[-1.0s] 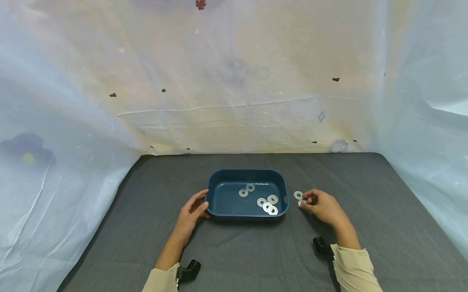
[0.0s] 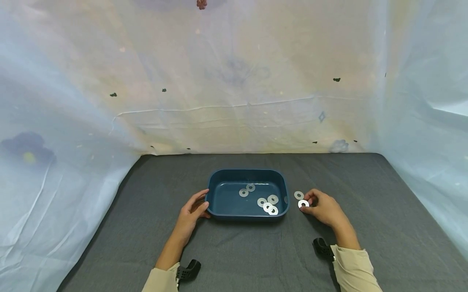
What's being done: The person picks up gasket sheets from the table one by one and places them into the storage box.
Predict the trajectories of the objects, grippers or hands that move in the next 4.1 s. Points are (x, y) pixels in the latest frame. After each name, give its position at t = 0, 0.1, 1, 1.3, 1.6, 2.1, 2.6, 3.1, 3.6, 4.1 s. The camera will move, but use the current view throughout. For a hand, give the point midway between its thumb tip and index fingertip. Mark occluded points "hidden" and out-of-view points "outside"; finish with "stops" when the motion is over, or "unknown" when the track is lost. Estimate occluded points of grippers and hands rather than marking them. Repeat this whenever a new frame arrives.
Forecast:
silver metal ring gasket: (303, 204) (303, 204) (302, 206) (301, 206) (301, 204) (300, 202) (299, 196) (288, 195) (270, 191) (262, 185)
right hand: (301, 206) (300, 206) (298, 208) (298, 208) (298, 206) (298, 204) (296, 199) (284, 198) (266, 196) (259, 188)

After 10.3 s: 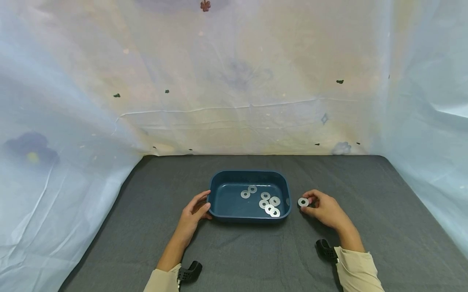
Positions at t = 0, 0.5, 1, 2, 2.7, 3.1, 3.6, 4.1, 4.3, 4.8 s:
silver metal ring gasket: (303, 202) (304, 199) (306, 196) (305, 193) (298, 194) (295, 194) (291, 195) (287, 196) (286, 197) (283, 198)
right hand: (300, 204) (302, 200) (302, 198) (301, 194) (295, 195) (291, 196) (288, 197) (284, 198) (283, 199) (279, 200)

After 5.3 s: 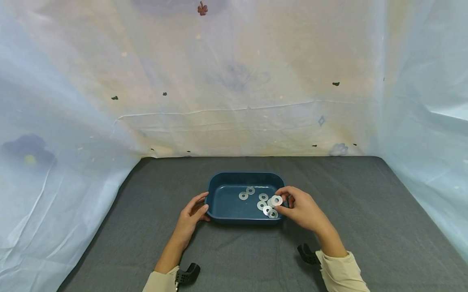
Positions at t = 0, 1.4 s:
silver metal ring gasket: (276, 200) (265, 200)
right hand: (273, 204) (261, 204)

